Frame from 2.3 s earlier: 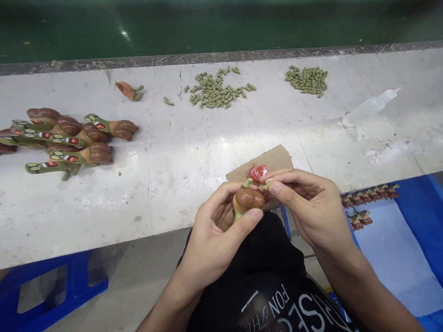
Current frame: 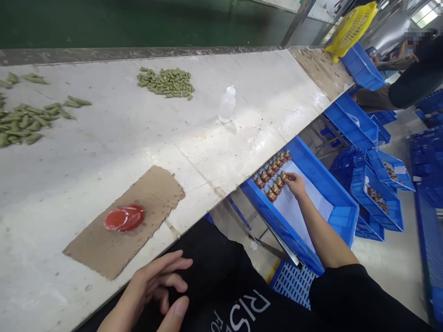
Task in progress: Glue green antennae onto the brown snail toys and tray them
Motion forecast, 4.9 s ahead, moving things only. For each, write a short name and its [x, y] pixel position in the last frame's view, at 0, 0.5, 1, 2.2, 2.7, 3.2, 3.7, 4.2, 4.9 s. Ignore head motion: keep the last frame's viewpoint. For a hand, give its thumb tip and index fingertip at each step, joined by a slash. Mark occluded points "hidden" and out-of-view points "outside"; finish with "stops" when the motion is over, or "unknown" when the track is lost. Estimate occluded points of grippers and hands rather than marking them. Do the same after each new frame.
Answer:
brown snail toy: hidden hidden hidden hidden outside [76, 320] outside outside [88, 310]
small green antenna piece: hidden hidden hidden [46, 184] [62, 224] [82, 274] [97, 240] [90, 247] [68, 290]

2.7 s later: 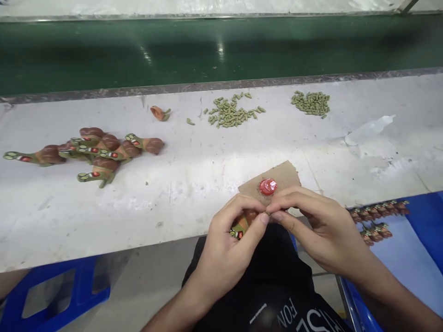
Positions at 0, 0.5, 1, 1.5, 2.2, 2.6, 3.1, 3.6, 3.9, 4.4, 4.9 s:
brown snail toy: [242, 224] [246, 217] [237, 221] [247, 219] [258, 216] [259, 223] [241, 210] [236, 216] [232, 216] [244, 208] [236, 208]
small green antenna piece: [275, 168] [285, 196] [277, 184] [278, 186] [274, 200] [273, 206] [254, 191] [252, 196] [241, 193] [253, 187] [237, 185]
small green antenna piece: hidden hidden hidden hidden hidden hidden hidden hidden hidden [275, 214] [267, 204]
left hand: [265, 213]/[270, 219] [260, 210]/[256, 196] [250, 218]/[250, 202] [254, 211]/[259, 208] [266, 210]/[271, 203] [271, 218]/[276, 207] [243, 194]/[247, 200] [254, 204]/[244, 205] [261, 213]/[245, 201] [271, 205]/[259, 204] [262, 198]/[251, 200]
right hand: [271, 212]/[265, 216] [286, 195]/[281, 193] [283, 183]/[273, 191] [283, 185]/[273, 190] [274, 197]/[273, 199] [274, 204]/[271, 205] [305, 135]/[297, 127] [320, 120]/[314, 118] [311, 135]/[310, 126] [272, 221]/[281, 209] [267, 208]/[266, 204]

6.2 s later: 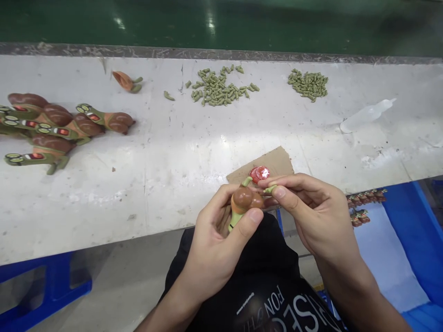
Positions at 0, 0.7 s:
brown snail toy: [244, 204] [247, 213]
small green antenna piece: [247, 182] [254, 193]
small green antenna piece: [270, 190] [267, 202]
left hand: [264, 203]/[263, 209] [265, 215]/[263, 206]
right hand: [270, 187]/[269, 188] [263, 204]/[261, 206]

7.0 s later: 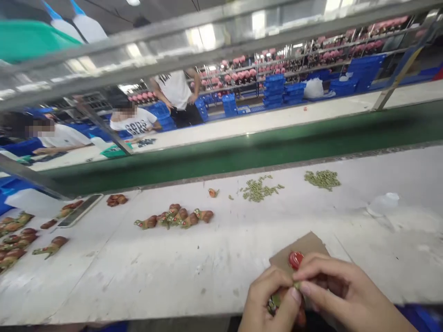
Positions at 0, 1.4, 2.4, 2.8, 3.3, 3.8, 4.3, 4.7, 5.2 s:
brown snail toy: hidden [293, 288] [298, 292] [271, 268] [274, 276] [271, 281] [285, 274] [284, 282] [288, 281]
small green antenna piece: [298, 286] [309, 264] [303, 272] [271, 252] [274, 260] [274, 258] [287, 253] [285, 259] [285, 262]
small green antenna piece: hidden hidden hidden hidden hidden [326, 215] [310, 279] [308, 279] [306, 255]
right hand: [295, 279]/[292, 289] [308, 262]/[304, 260] [300, 272]/[298, 269] [318, 197]/[316, 194] [328, 192]/[328, 194] [320, 211]/[322, 215] [308, 277]/[308, 276] [305, 278]/[304, 277] [311, 256]/[304, 257]

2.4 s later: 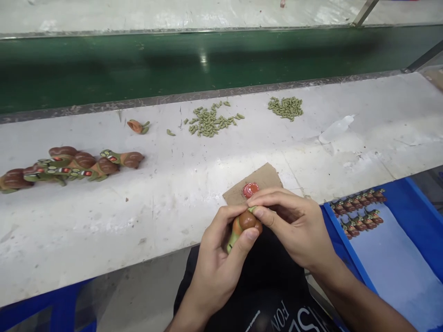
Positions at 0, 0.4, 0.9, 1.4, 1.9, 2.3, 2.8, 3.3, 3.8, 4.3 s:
brown snail toy: [244, 227] [214, 212] [218, 218] [215, 224] [230, 215] [229, 222] [234, 222] [236, 214] [239, 215] [244, 225]
small green antenna piece: [252, 209] [216, 195] [220, 203] [220, 201] [235, 193] [232, 199] [231, 204] [232, 197] [239, 199] [248, 209]
small green antenna piece: hidden hidden hidden [282, 148] [259, 216] [256, 214] [256, 190] [260, 198] [255, 202] [257, 213]
left hand: [253, 224]/[251, 215] [213, 204]/[221, 205] [220, 212]/[222, 212] [236, 213]/[224, 211] [261, 212]/[246, 212] [256, 214]/[235, 211] [243, 224]/[249, 221] [246, 216]/[249, 215] [253, 215]/[253, 212] [258, 225]/[256, 216]
right hand: [249, 209]/[246, 208] [278, 128]/[276, 126] [286, 126]/[285, 129] [277, 142]/[278, 148] [257, 214]/[256, 214] [253, 213]/[252, 213] [261, 190]/[254, 192] [260, 196]/[257, 196] [255, 200]/[253, 199] [257, 212]/[251, 213]

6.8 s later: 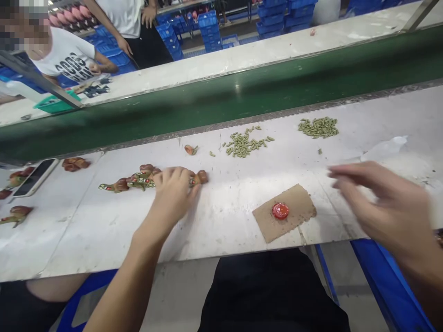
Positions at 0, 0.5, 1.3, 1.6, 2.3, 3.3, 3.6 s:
brown snail toy: [197, 178] [222, 214] [231, 221] [236, 231] [254, 240] [270, 238] [271, 239]
small green antenna piece: hidden hidden hidden [286, 203] [286, 210] [280, 222] [280, 226]
left hand: [196, 183]/[196, 183] [223, 218]/[226, 212] [242, 210]/[246, 212] [241, 224]/[247, 227] [261, 234]/[265, 236] [279, 233]/[284, 228] [279, 238]/[284, 230]

